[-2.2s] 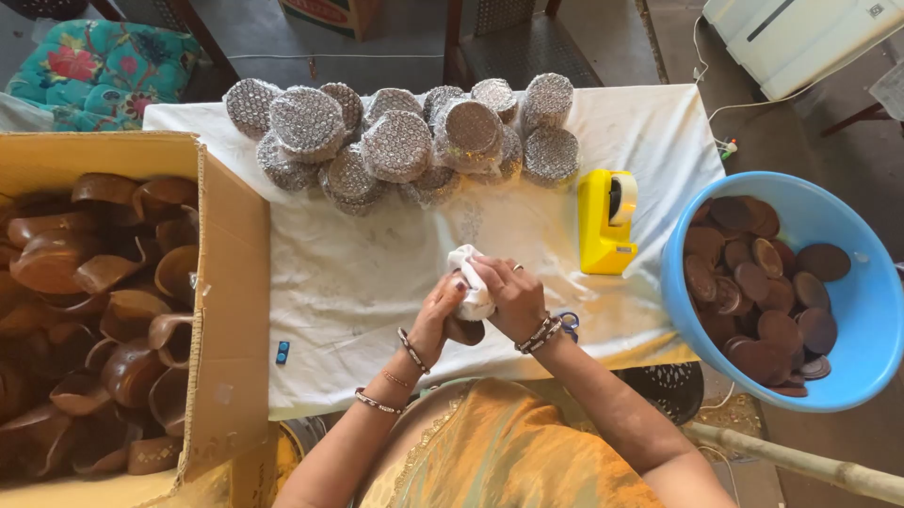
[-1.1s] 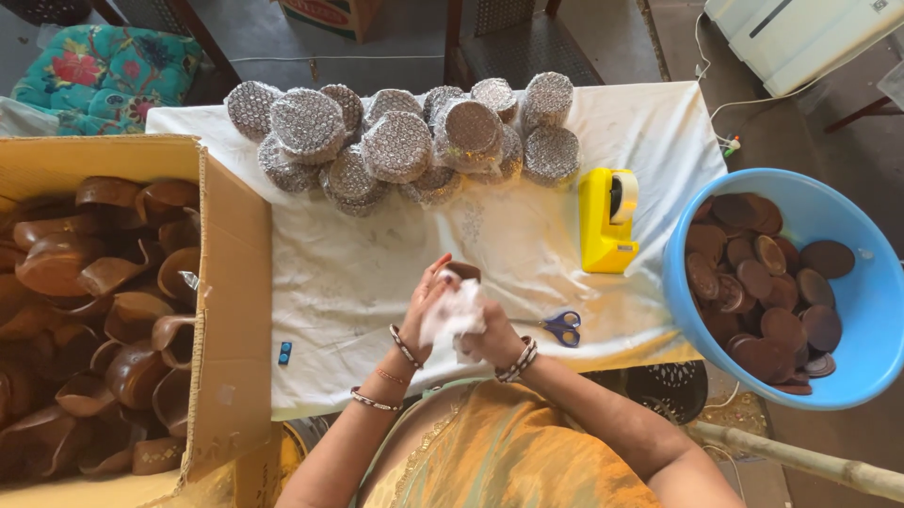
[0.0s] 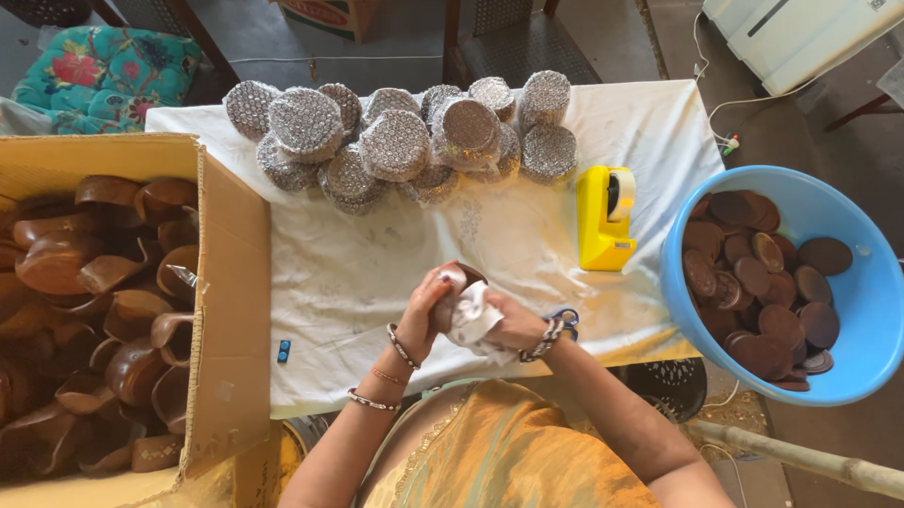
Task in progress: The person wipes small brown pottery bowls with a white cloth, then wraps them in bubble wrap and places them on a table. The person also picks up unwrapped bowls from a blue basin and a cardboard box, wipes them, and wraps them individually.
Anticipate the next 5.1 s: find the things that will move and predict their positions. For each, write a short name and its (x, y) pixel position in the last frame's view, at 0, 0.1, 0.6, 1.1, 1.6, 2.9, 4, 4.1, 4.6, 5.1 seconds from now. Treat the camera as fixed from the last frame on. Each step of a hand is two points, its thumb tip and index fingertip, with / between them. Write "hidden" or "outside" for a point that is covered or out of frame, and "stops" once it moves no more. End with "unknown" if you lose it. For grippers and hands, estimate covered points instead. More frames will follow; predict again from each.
brown bowl-shaped holder: (455, 294) (445, 290) (468, 285) (460, 287) (476, 269) stops
white wiping cloth: (476, 317) (482, 300) (455, 312) (471, 318) (584, 287) (622, 290) stops
left hand: (443, 283)/(457, 264) (431, 274)/(447, 263) (448, 283)/(462, 262) (448, 276)/(457, 262) (444, 270)/(444, 257) (401, 306)/(385, 277) (397, 310)/(378, 283) (396, 311)/(376, 285) (395, 312)/(372, 287) (386, 319)/(364, 297)
right hand: (471, 327)/(462, 311) (489, 314)/(480, 297) (455, 326)/(452, 302) (457, 331)/(457, 324) (575, 297)/(586, 284) (563, 290)/(575, 281) (672, 250)/(668, 245) (727, 228)/(727, 228) (739, 231)/(757, 216) (748, 203)/(739, 201)

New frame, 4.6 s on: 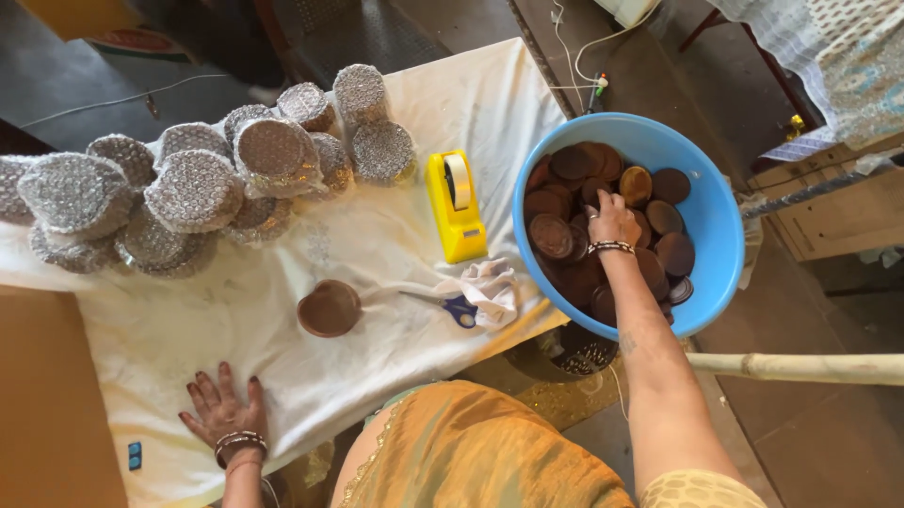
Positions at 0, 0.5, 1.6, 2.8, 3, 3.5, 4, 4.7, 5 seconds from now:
round brown disc: hidden (550, 188) (323, 321) hidden hidden hidden hidden hidden hidden
round brown disc: hidden hidden (364, 380) (320, 320) stops
round brown disc: hidden hidden hidden hidden hidden hidden (610, 173) (567, 180) (584, 179)
left hand: (255, 381)/(221, 362) (251, 388)/(219, 372) (243, 394)/(214, 378) (246, 392)/(219, 376) (248, 388)/(222, 373) (262, 375)/(234, 357) (266, 375)/(240, 358) stops
right hand: (587, 208)/(600, 190) (572, 188)/(566, 186) (387, 404)/(380, 385) (360, 342)/(362, 335) (411, 290)/(410, 286) (602, 206)/(624, 200) (607, 173)/(621, 169) (576, 178)/(583, 167) (609, 174)/(606, 169)

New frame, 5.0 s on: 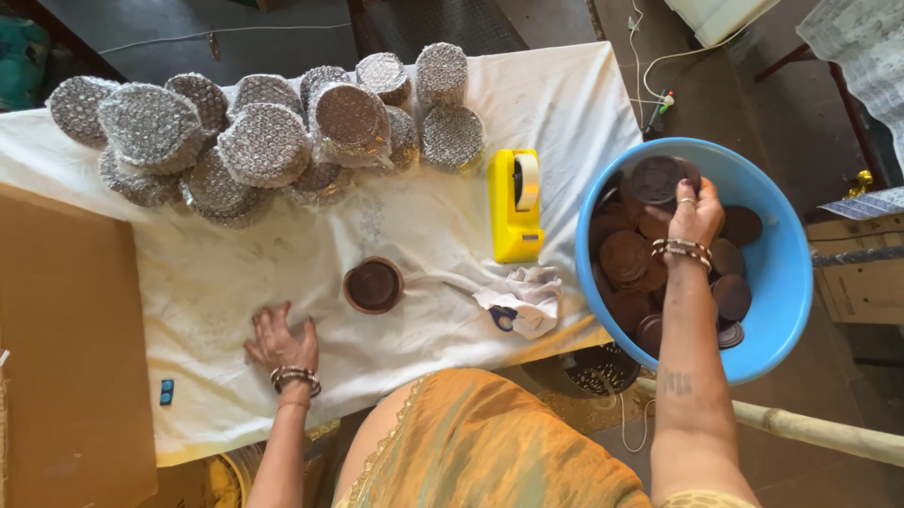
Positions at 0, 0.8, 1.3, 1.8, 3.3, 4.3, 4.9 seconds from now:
round brown disc: (657, 181) (382, 288) hidden hidden hidden hidden hidden
round brown disc: (681, 178) (451, 281) (373, 290) stops
left hand: (309, 321)/(286, 303) (373, 297)/(365, 281) (339, 319)/(312, 299) (339, 329)/(315, 305) stops
right hand: (686, 179)/(682, 174) (454, 277)/(452, 268) (404, 292)/(397, 280) (494, 255)/(490, 248) (707, 218)/(734, 213) (679, 255)/(715, 245) (681, 253)/(711, 257)

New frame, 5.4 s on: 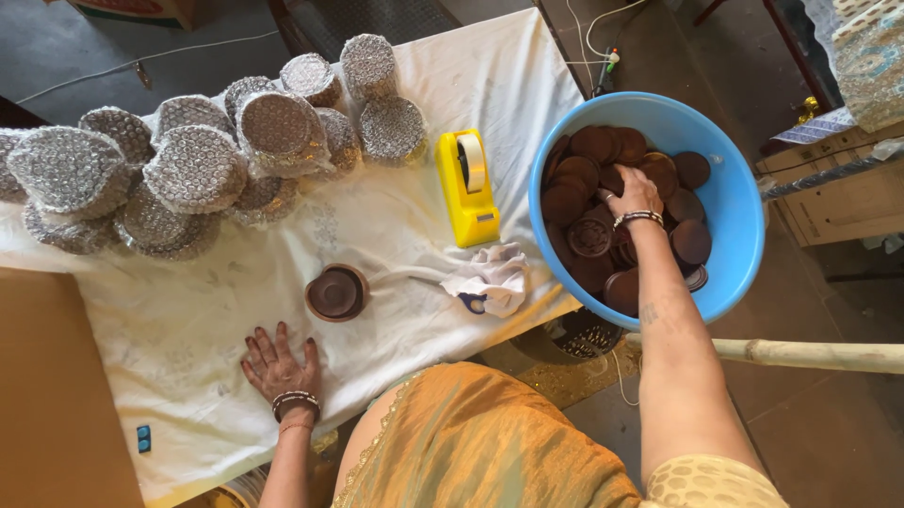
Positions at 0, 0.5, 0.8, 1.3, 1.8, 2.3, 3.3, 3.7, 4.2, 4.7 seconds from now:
round brown disc: hidden hidden (586, 232) (595, 231) (414, 265) (340, 292) hidden hidden hidden hidden
round brown disc: hidden hidden hidden hidden (407, 257) (376, 274) (340, 295) (288, 308) stops
left hand: (309, 343)/(280, 324) (311, 343)/(281, 323) (311, 342)/(282, 322) (314, 341)/(285, 324) (315, 342)/(287, 324) (314, 343)/(286, 326) (373, 313)/(352, 267) (342, 333)/(287, 304) (321, 367)/(290, 349) outside
right hand: (601, 192)/(616, 164) (637, 172)/(636, 170) (583, 228)/(587, 212) (586, 240)/(596, 215) (416, 259)/(419, 232) (384, 266)/(387, 256) (472, 231)/(473, 209) (396, 311)/(384, 290) (403, 309)/(396, 293) (362, 303)/(359, 289)

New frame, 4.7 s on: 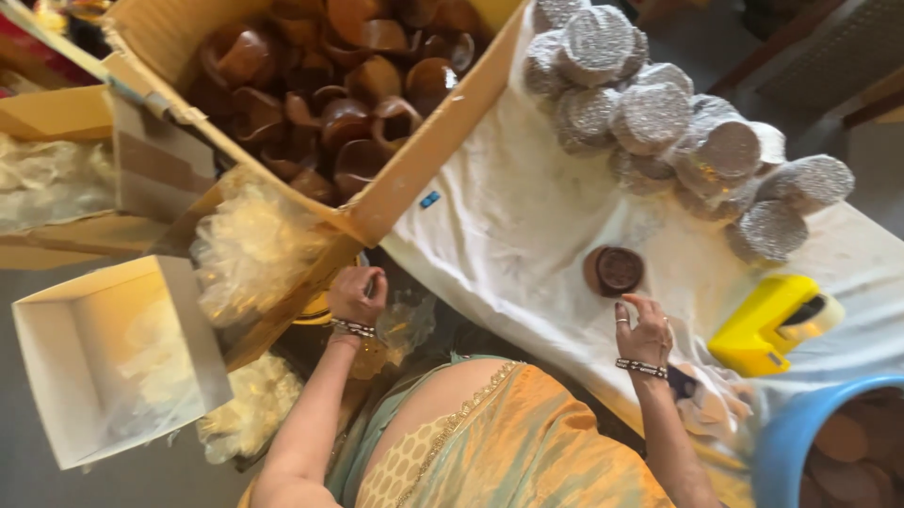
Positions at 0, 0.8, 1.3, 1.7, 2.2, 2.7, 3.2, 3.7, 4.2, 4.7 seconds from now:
bubble wrap sheet: hidden hidden (232, 224) (274, 238) (343, 263) (372, 272) (377, 268) (448, 298) (505, 266) (538, 261)
crumpled bundle of clear plastic wrap: (254, 247) (254, 247) (251, 237) (208, 243) (221, 238) (249, 248) (255, 226) (256, 219) (257, 235) (266, 243)
left hand: (382, 276)/(381, 273) (307, 260)/(308, 231) (196, 227)/(195, 219) (263, 267)/(255, 248) (311, 287)/(284, 252) (326, 269)/(310, 231) (284, 226)/(274, 229) (224, 216)/(201, 229) (320, 248)/(308, 232) (310, 236)/(303, 222)
right hand: (619, 306)/(627, 296) (509, 297)/(511, 286) (508, 294)/(510, 283) (411, 289)/(404, 271) (398, 281)/(398, 263) (413, 289)/(406, 264) (422, 293)/(416, 282) (488, 289)/(494, 296) (545, 284)/(544, 281) (578, 287)/(572, 286)

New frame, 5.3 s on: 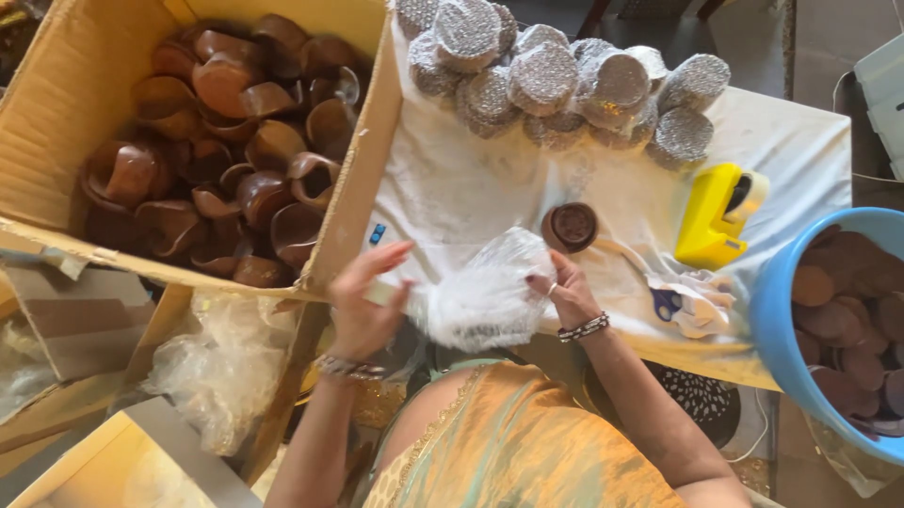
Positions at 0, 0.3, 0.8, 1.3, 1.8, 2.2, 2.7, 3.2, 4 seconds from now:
bubble wrap sheet: (489, 292) (537, 280) (551, 260) (578, 231) (586, 222) (549, 229) (544, 221) (557, 199) (532, 205)
left hand: (413, 273)/(406, 241) (507, 293)/(504, 265) (510, 235)/(522, 218) (583, 253)/(574, 212) (559, 229)/(566, 202) (525, 205)/(531, 193) (536, 206)/(542, 193) (554, 234)/(544, 223) (497, 190)/(496, 193)
right hand: (530, 277)/(528, 259) (572, 263)/(572, 256) (582, 281)/(610, 221) (607, 254)/(598, 234) (619, 251)/(615, 233) (592, 252)/(600, 221) (559, 239)/(565, 227) (573, 224)/(577, 218) (612, 229)/(613, 226)

